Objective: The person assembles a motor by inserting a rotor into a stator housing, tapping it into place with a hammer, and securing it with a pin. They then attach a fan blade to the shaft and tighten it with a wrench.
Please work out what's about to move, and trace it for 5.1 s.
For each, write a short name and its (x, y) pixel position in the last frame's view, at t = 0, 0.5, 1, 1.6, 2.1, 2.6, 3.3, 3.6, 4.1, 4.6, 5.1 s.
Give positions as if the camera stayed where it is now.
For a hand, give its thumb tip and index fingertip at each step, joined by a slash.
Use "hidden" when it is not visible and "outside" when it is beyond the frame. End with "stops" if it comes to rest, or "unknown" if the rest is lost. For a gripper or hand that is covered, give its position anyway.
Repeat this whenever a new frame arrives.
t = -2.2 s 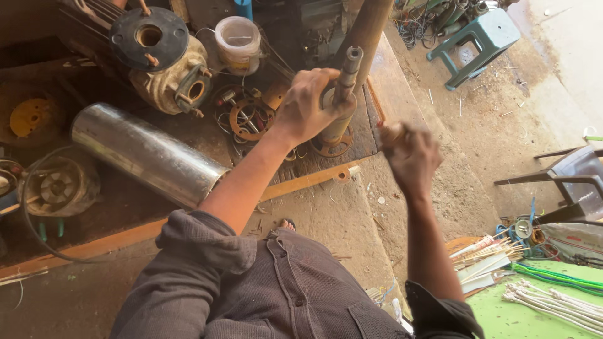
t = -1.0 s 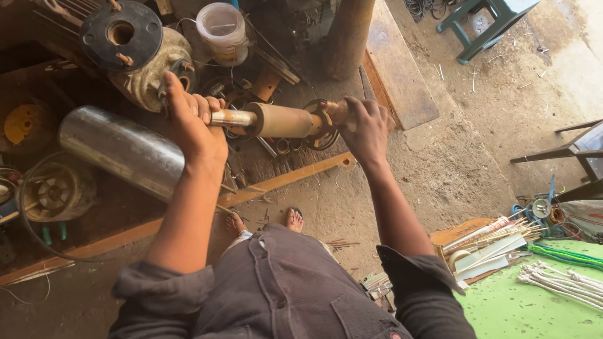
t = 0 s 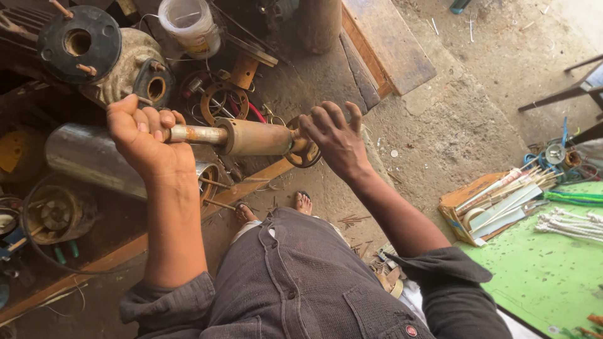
rusty rotor with shaft and end flange: (256, 138) (253, 139) (253, 139) (252, 122) (268, 163) (310, 247) (272, 229) (253, 208) (241, 198) (237, 199) (237, 205)
small brown oil bottle with red cap: (318, 128) (330, 99) (336, 88) stops
left hand: (125, 99)/(133, 132) (121, 102)/(131, 134) (132, 102)/(140, 135) (186, 97)/(235, 87) (218, 134)/(261, 139) (284, 209)/(304, 218) (244, 206)/(259, 201) (215, 195)/(243, 182) (205, 194)/(226, 184) (249, 201)/(257, 201) (225, 194)/(234, 202)
right hand: (315, 132)/(304, 119) (317, 111)/(329, 83) (341, 98)/(350, 98) (313, 121)/(306, 119) (329, 167)/(295, 163) (362, 287)/(352, 260) (323, 275)/(349, 234) (304, 250)/(330, 208) (287, 231)/(310, 192) (280, 232)/(305, 192) (253, 226)/(275, 194)

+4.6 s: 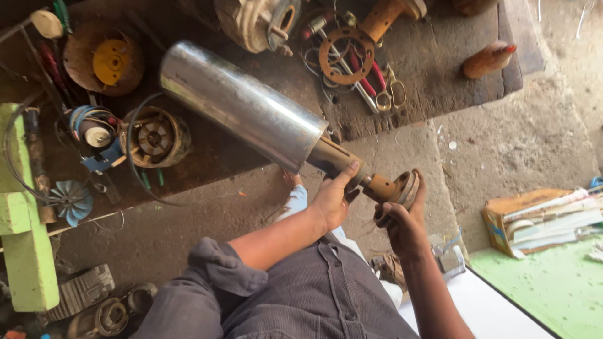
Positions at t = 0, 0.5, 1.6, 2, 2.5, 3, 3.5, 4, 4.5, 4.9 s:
rusty rotor with shaft and end flange: (339, 162) (338, 168) (335, 152) (342, 159) (341, 160) (338, 156) (337, 155) (340, 156) (320, 146) (322, 143)
left hand: (353, 167)/(356, 169) (328, 155)/(329, 164) (278, 147)/(271, 142) (183, 44)/(171, 38) (179, 46)/(177, 42) (182, 45)/(175, 42) (182, 45)/(176, 43) (183, 41)/(176, 41) (179, 42)/(172, 43) (181, 34)/(174, 35)
right hand: (389, 208)/(415, 171) (360, 195)/(381, 165) (342, 178)/(359, 139) (351, 179)/(362, 146) (354, 167)/(360, 150) (346, 169)/(362, 135) (337, 165)/(364, 130) (328, 185)/(355, 136) (301, 171)/(332, 118) (302, 170)/(336, 121)

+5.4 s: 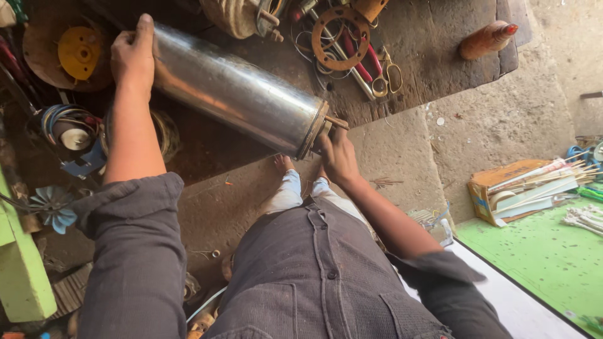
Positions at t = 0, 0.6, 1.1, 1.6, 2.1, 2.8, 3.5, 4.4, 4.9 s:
metal hammer: hidden hidden hidden hidden hidden outside (125, 150) (337, 205) (328, 197)
left hand: (150, 8)/(148, 28) outside/(143, 23) (195, 132)/(191, 130) (126, 195)/(124, 193) (66, 56)/(70, 45) outside (141, 165)/(156, 141) (323, 132)/(321, 109) (319, 128)/(319, 108)
right hand: (314, 124)/(326, 113) (314, 134)/(322, 109) (365, 157)/(363, 143) (346, 123)/(347, 106) (313, 139)/(317, 122) (306, 183)/(313, 172) (211, 210)/(213, 170) (333, 224)/(336, 203) (323, 216)/(325, 202)

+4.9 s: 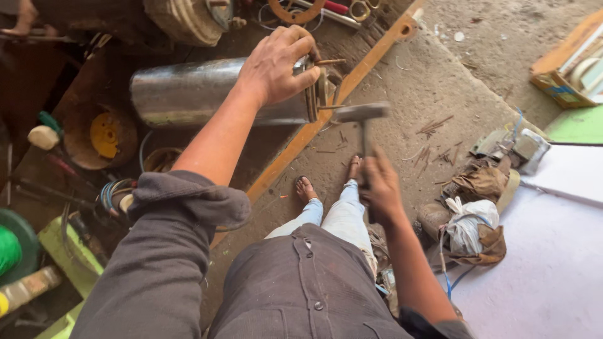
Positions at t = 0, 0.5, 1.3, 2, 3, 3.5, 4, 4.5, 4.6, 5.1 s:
rusty rotor with shaft and end flange: (318, 91) (318, 95) (316, 110) (314, 115) (310, 107) (315, 100) (316, 100) (314, 104) (313, 103) (314, 119)
shiny steel cylindrical stator housing: (221, 93) (219, 96) (220, 110) (220, 115) (217, 111) (216, 100) (216, 102) (214, 105) (215, 104) (216, 117)
metal hammer: (366, 139) (382, 139) (419, 139) (388, 103) (336, 108) (392, 157) (362, 154) (362, 139) (332, 140) (370, 139)
left hand: (317, 72)/(308, 55) (313, 80)/(306, 64) (317, 111)/(287, 63) (309, 123)/(286, 92) (311, 107)/(291, 73) (311, 87)/(306, 67) (312, 87)/(307, 68) (307, 71)/(306, 70) (307, 74)/(307, 72) (312, 130)/(303, 96)
right hand: (370, 160)/(366, 146) (390, 155)/(381, 148) (417, 157)/(395, 147) (391, 132)/(368, 140) (340, 125)/(333, 141) (384, 175)/(368, 184) (352, 169)/(338, 179) (354, 166)/(344, 177) (341, 165)/(334, 172) (369, 159)/(357, 169)

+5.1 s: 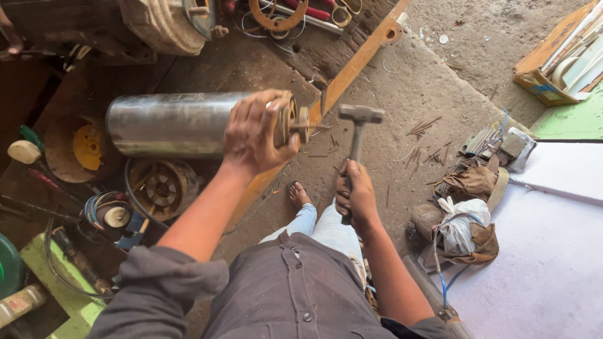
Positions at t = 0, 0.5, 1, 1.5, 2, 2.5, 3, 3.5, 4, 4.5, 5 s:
rusty rotor with shaft and end flange: (298, 123) (297, 124) (297, 111) (290, 105) (304, 96) (310, 103) (316, 106) (314, 111) (311, 108) (311, 108) (310, 103)
shiny steel cylindrical stator housing: (198, 124) (199, 120) (188, 110) (171, 108) (179, 99) (182, 100) (192, 105) (192, 105) (193, 106) (194, 106) (198, 100)
metal hammer: (356, 141) (332, 126) (343, 77) (284, 48) (293, 51) stops
left hand: (295, 134)/(285, 100) (292, 135)/(279, 108) (292, 109)/(271, 77) (207, 50)/(186, 39) (101, 82)/(112, 81) (130, 101)/(129, 87) (147, 111)/(146, 104) (152, 122)/(151, 106) (159, 126)/(147, 108) (151, 108)/(146, 104) (86, 101)/(90, 107)
right hand: (355, 161)/(344, 172) (334, 137)/(324, 152) (340, 92)/(350, 84) (296, 57)/(289, 30) (286, 113)/(287, 64) (292, 99)/(300, 73) (298, 113)/(308, 80) (292, 116)/(301, 81) (289, 103)/(297, 80) (292, 98)/(293, 82) (305, 118)/(299, 82)

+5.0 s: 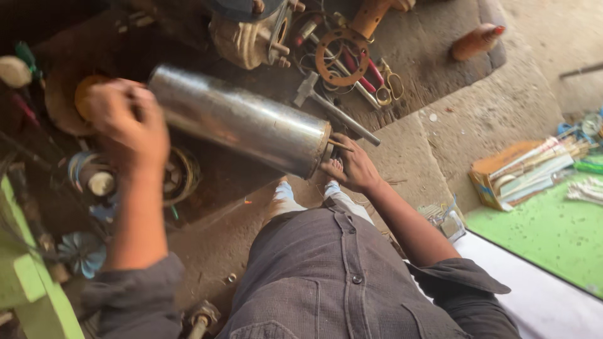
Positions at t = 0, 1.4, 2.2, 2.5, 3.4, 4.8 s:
metal hammer: (334, 112) (378, 142) (347, 157) (350, 193) (355, 198) (324, 77)
left hand: (144, 92)/(143, 96) (325, 161)/(315, 114) (326, 159)/(316, 114) (327, 159)/(315, 114) (322, 161)/(312, 117) (206, 239)/(169, 247)
right hand: (320, 169)/(327, 136) (383, 157)/(367, 156) (353, 165)/(337, 177) (344, 204)/(335, 214) (349, 208)/(343, 215) (340, 87)/(341, 69)

